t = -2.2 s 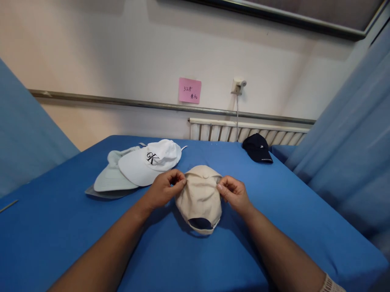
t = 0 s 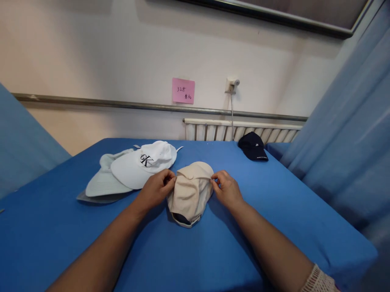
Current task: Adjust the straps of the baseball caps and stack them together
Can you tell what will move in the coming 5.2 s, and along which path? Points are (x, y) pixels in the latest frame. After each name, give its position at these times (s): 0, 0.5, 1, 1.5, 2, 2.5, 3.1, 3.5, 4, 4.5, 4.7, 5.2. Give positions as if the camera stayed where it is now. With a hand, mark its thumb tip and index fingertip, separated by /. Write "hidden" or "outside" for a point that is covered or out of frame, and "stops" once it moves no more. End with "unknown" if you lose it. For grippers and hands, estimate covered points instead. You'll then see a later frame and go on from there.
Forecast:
beige baseball cap: (190, 192) (188, 199) (189, 201) (187, 195) (187, 195) (187, 195) (186, 191) (192, 183) (273, 161) (282, 172) stops
left hand: (177, 179)/(175, 183) (175, 177)/(173, 181) (172, 184)/(169, 187) (169, 178)/(165, 182) (167, 193)/(163, 196) (166, 189)/(162, 193) (167, 186)/(162, 190) (168, 180)/(162, 184) (181, 191)/(178, 195) (185, 197)/(183, 202) stops
right hand: (213, 181)/(211, 180) (218, 184)/(219, 190) (223, 181)/(223, 180) (221, 181)/(224, 181) (221, 183)/(224, 184) (222, 183)/(224, 188) (221, 184)/(225, 189) (226, 178)/(230, 182) (293, 186)/(295, 191) (302, 189)/(311, 196) (301, 190)/(309, 193) (299, 193)/(306, 195)

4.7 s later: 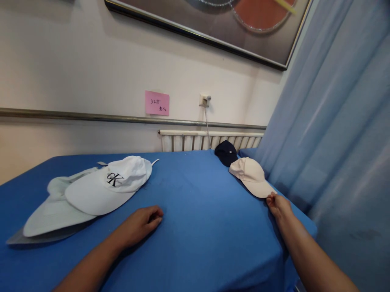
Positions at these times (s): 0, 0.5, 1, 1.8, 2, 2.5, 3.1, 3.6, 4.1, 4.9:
white CK baseball cap: (113, 183) (113, 183) (113, 183) (117, 184) (122, 183) (155, 177) (168, 225) (181, 190) (180, 188) (183, 187)
left hand: (163, 218)/(162, 222) (164, 220)/(162, 223) (162, 219)/(163, 220) (101, 192)/(71, 190) (105, 194)/(80, 185) (141, 198)/(141, 191) (148, 195)/(144, 195) (161, 202)/(160, 198) (158, 224)/(165, 224) (163, 237)/(171, 226)
right hand: (269, 191)/(275, 193) (268, 194)/(272, 194) (251, 201)/(255, 194) (182, 202)/(180, 199) (181, 205)/(178, 202) (187, 195)/(185, 192) (180, 193)/(178, 194) (199, 185)/(201, 178) (181, 223)/(182, 220) (189, 220)/(189, 212)

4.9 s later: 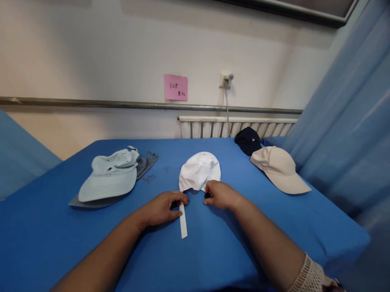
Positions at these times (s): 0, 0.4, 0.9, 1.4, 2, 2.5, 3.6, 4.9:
left hand: (181, 215)/(189, 207) (182, 218)/(188, 208) (182, 223)/(190, 212) (189, 214)/(189, 212) (181, 202)/(182, 199) (193, 205)/(189, 209) (197, 196)/(192, 202) (197, 198)/(193, 205)
right hand: (206, 203)/(206, 195) (214, 192)/(209, 189) (212, 197)/(207, 194) (215, 197)/(209, 194) (217, 198)/(211, 197) (216, 197)/(211, 196) (208, 196)/(205, 193) (207, 199)/(205, 196)

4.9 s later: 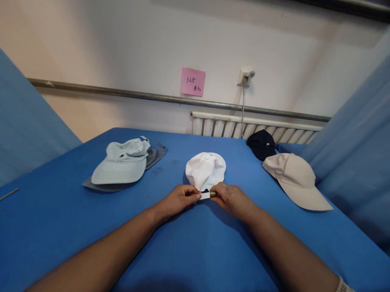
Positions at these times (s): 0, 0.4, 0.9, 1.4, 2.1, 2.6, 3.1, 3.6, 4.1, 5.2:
left hand: (204, 196)/(199, 203) (205, 196)/(200, 202) (207, 199)/(202, 205) (207, 198)/(204, 204) (214, 203)/(212, 201) (208, 195)/(204, 194) (207, 193)/(201, 194) (207, 194)/(201, 192) (209, 193)/(202, 189) (211, 194)/(206, 188)
right hand: (213, 199)/(211, 195) (213, 199)/(211, 195) (210, 202)/(207, 199) (210, 201)/(207, 198) (211, 196)/(208, 193) (208, 200)/(203, 194) (210, 195)/(211, 199) (212, 195)/(212, 197) stops

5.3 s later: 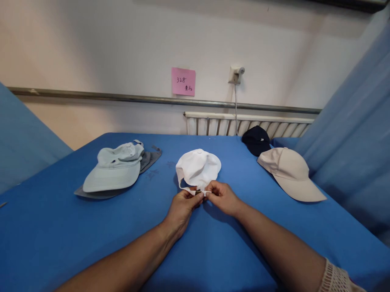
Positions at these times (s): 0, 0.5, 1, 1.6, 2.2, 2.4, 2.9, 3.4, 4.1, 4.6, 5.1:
white CK baseball cap: (198, 169) (197, 168) (196, 166) (194, 168) (197, 167) (197, 167) (197, 168) (196, 169) (195, 166) (192, 175) (191, 175)
left hand: (206, 194)/(201, 189) (202, 190)/(198, 189) (195, 185)/(195, 186) (195, 185)/(193, 188) (201, 191)/(198, 188) (201, 192)/(199, 189) (201, 191)/(199, 190) (191, 193)/(188, 192) (171, 175)/(173, 169) (169, 178)/(168, 175) (177, 182)/(174, 180)
right hand: (205, 195)/(209, 196) (204, 193)/(207, 196) (203, 193)/(207, 197) (200, 198)/(205, 201) (199, 189)/(201, 190) (201, 188)/(203, 190) (201, 190)/(202, 190) (228, 168)/(224, 173) (231, 172)/(233, 172) (233, 181)/(234, 180) (222, 180)/(221, 173)

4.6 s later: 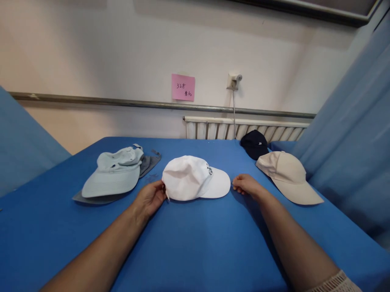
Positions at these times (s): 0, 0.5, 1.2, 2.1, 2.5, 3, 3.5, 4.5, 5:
white CK baseball cap: (193, 178) (191, 179) (193, 179) (191, 177) (192, 177) (189, 174) (198, 164) (229, 142) (231, 142)
left hand: (169, 182)/(168, 179) (178, 186)/(174, 184) (177, 189)/(180, 185) (168, 180)/(165, 178) (164, 184)/(164, 185) (163, 180)/(162, 182) (167, 179)/(165, 179) (188, 186)/(190, 187) (188, 187)/(190, 188)
right hand: (233, 185)/(234, 184) (222, 184)/(221, 177) (220, 184)/(225, 175) (216, 190)/(223, 179) (217, 191)/(222, 180) (213, 186)/(217, 187) (216, 182)/(221, 184) (235, 151)/(234, 152) (234, 157)/(238, 155)

